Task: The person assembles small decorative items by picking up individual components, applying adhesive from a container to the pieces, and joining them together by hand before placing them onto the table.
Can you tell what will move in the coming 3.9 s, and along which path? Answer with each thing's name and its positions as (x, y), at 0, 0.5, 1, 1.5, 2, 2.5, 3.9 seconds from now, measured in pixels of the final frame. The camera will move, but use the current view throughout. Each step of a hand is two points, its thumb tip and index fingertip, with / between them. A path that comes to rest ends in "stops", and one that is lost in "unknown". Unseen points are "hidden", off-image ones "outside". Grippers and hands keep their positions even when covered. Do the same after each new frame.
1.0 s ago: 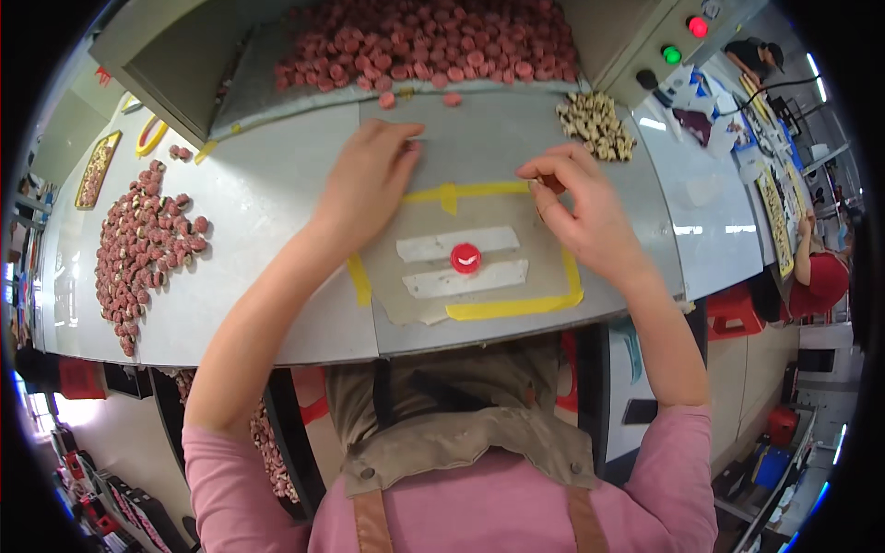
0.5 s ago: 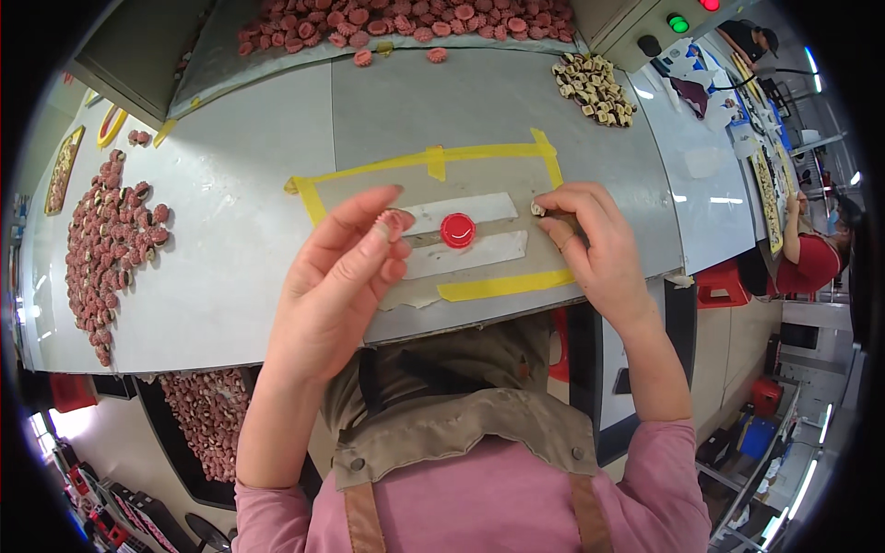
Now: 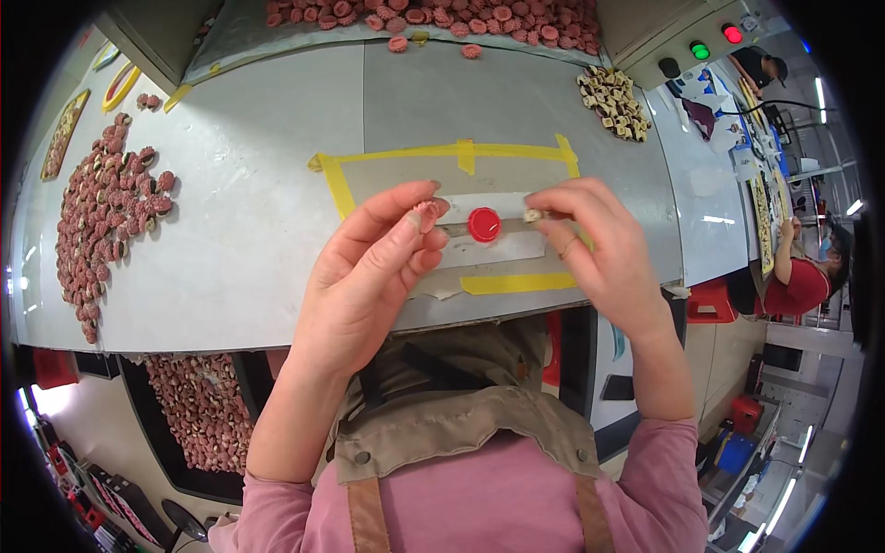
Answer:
pink ridged cap: (425, 216) (420, 218) (423, 218) (424, 220) (429, 228) (441, 226) hidden
small cream and brown figurine piece: (532, 216) (484, 223) (484, 223) (480, 225) (495, 216) (458, 228) hidden
left hand: (403, 220)/(422, 181) (395, 226)/(417, 183) (397, 225)/(418, 183) (405, 229)/(422, 187) (406, 239)/(420, 201) (428, 244)/(427, 207) (212, 205)/(210, 178)
right hand: (549, 225)/(542, 205) (496, 232)/(489, 216) (499, 233)/(495, 212) (497, 235)/(494, 215) (508, 229)/(504, 211) (466, 248)/(463, 219) (599, 108)/(602, 85)

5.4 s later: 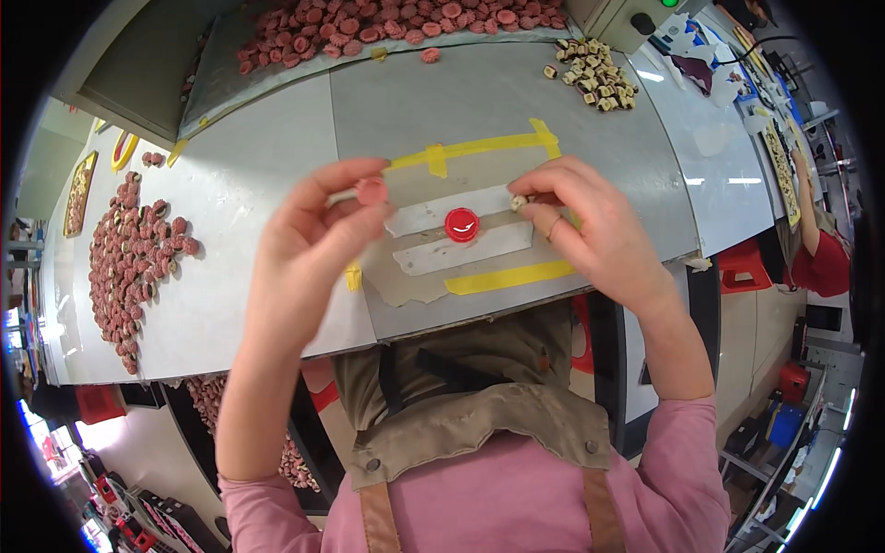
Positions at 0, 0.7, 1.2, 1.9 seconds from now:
pink ridged cap: (371, 191) (406, 237) (402, 236) (424, 249)
small cream and brown figurine piece: (519, 203) (451, 227) (450, 233) (429, 253)
left hand: (373, 205)/(373, 166) (371, 244)/(395, 206) (375, 252)/(390, 206) (410, 272)/(404, 234)
right hand: (535, 213)/(525, 195) (474, 239)/(459, 222) (469, 240)/(458, 224) (437, 268)/(430, 236)

